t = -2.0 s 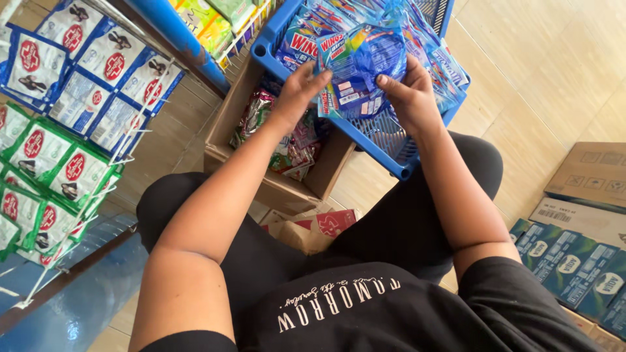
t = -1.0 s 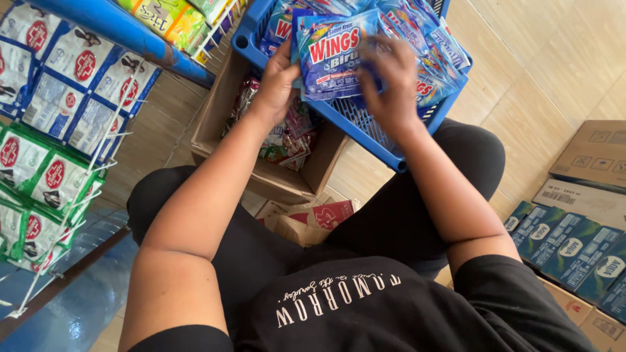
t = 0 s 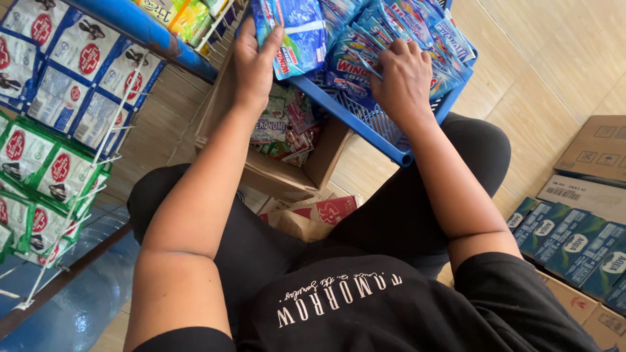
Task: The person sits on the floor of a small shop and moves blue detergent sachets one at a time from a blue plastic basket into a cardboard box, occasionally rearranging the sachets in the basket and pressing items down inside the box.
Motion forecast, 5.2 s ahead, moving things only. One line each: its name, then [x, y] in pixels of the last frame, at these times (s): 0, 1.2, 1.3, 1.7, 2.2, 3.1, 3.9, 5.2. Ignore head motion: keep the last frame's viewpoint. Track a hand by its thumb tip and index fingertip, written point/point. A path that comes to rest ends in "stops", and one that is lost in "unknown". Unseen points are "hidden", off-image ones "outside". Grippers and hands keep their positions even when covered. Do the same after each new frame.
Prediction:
blue Wings detergent sachet: [291, 35] [341, 56] [339, 55] [352, 52] [372, 57] [345, 50] [340, 75] [345, 75]
blue Wings detergent sachet: hidden hidden hidden [301, 58] [310, 62] [307, 80] [296, 44] [279, 34]
left hand: [279, 30]/[277, 17] [317, 60]/[319, 47] [316, 57]/[319, 45] [317, 60]/[317, 47] [311, 55]/[311, 44] [321, 76]/[317, 56] [304, 61]/[304, 41] [273, 40]/[265, 22]
right hand: [370, 74]/[381, 68] [368, 56]/[373, 49] [373, 53]/[378, 44] [375, 59]/[383, 39] [407, 62]/[401, 58] [374, 60]/[370, 52] [350, 70]/[353, 55] [363, 76]/[368, 57]

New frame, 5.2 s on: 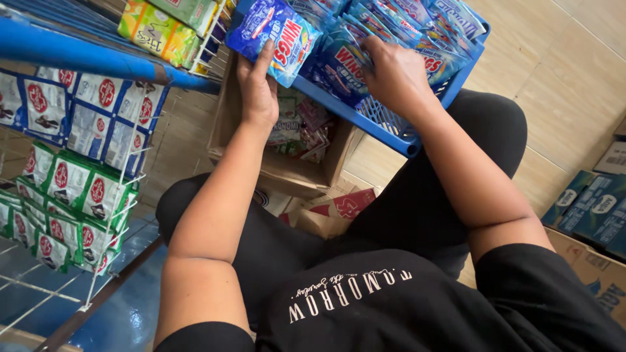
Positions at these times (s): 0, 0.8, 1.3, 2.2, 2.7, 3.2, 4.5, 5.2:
blue Wings detergent sachet: [274, 37] [382, 92] [408, 91] [363, 107] [361, 112] [359, 118] [375, 111] [349, 90]
left hand: [268, 44]/[260, 27] [325, 72]/[326, 54] [341, 73]/[330, 58] [328, 76]/[333, 76] unknown
right hand: [363, 65]/[365, 45] [360, 34]/outside [388, 32]/[391, 31] unknown

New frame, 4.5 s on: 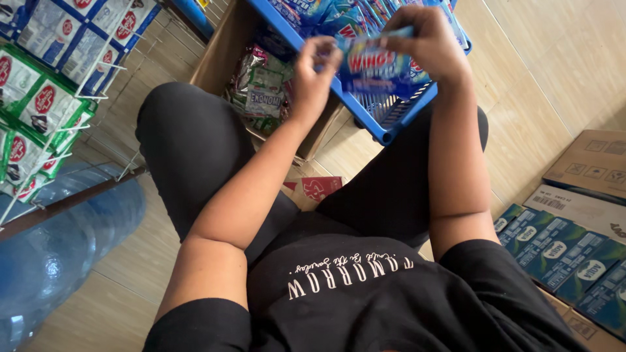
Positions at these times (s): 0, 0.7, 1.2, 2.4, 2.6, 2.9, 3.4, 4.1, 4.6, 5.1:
blue Wings detergent sachet: [377, 65] [351, 48] [342, 48] [337, 36] stops
left hand: [340, 52]/[336, 46] [334, 62]/[330, 45] [336, 72]/[327, 48] [336, 75]/[328, 49] [336, 76]/[327, 50] [333, 78]/[324, 49] [333, 77]/[321, 46] [336, 76]/[320, 42] [332, 77]/[318, 42] [323, 76]/[312, 42]
right hand: [382, 45]/[386, 34] [366, 41]/[380, 28] [355, 38]/[353, 27] [328, 37]/outside [325, 36]/outside [322, 36]/outside [323, 36]/outside [361, 16]/outside [359, 24]/outside [344, 23]/outside

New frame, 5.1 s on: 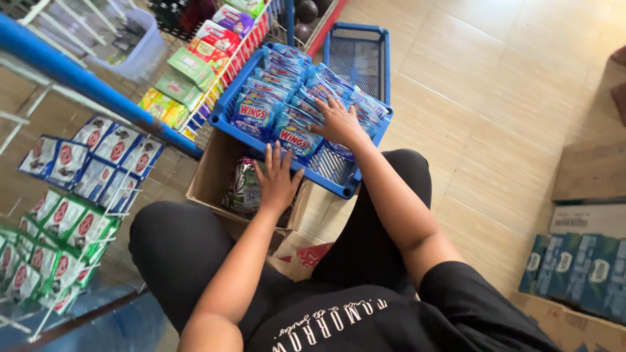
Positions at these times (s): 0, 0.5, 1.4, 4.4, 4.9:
blue plastic basket of sachets: [301, 117] [301, 117] [310, 117] [340, 101] [340, 101]
left hand: [303, 170]/[289, 148] [306, 159]/[289, 139] [322, 177]/[284, 160] [248, 137]/[250, 133] [253, 124]/[259, 128]
right hand: [307, 129]/[316, 96] [333, 120]/[342, 87] [351, 87]/[365, 92] unknown

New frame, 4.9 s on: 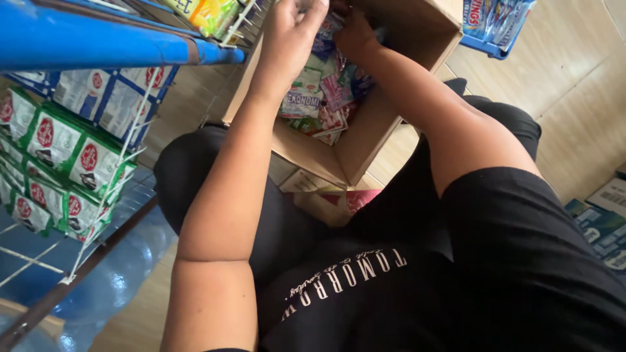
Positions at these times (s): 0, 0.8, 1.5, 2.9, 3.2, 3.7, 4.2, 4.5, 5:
bunch of blue Wings sachets: [328, 31] [332, 42] [340, 52] outside [342, 2] outside outside outside outside
left hand: outside/[327, 4] [327, 8]/[313, 24] [349, 4]/outside outside outside outside outside outside outside
right hand: [335, 36]/[343, 34] [339, 65]/[339, 60] [334, 41]/[327, 13] outside outside [349, 67]/[335, 52] [336, 61]/[336, 52] [338, 49]/[340, 46] [330, 64]/[326, 53]

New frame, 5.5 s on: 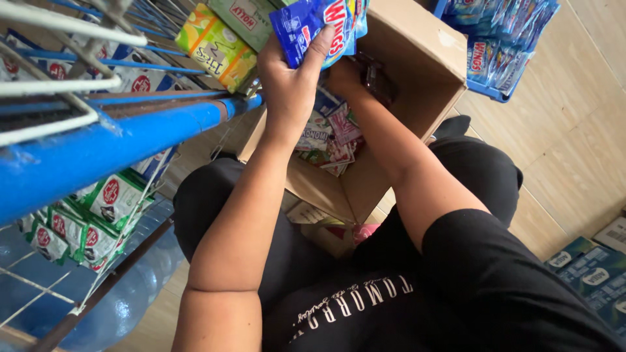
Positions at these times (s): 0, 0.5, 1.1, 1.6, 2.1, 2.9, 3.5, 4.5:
bunch of blue Wings sachets: [319, 29] [321, 27] [334, 32] [356, 23] [342, 30] [336, 31] [337, 36] [380, 20]
blue Wings detergent sachet: [327, 96] [357, 97] [422, 98] [399, 81] [400, 60] [448, 32] [407, 50] [384, 82]
left hand: [328, 32]/[320, 25] [331, 27]/[321, 23] [338, 21]/[334, 22] [351, 36]/[361, 21] [356, 39]/[361, 26] [328, 41]/[331, 39] [334, 48]/[331, 37] [335, 29]/[357, 20]
right hand: [316, 68]/[317, 42] [302, 102]/[300, 86] [456, 84]/[465, 69] [430, 24]/[440, 25] [454, 4]/[463, 7] outside [433, 11]/[433, 9] [399, 37]/[426, 3]

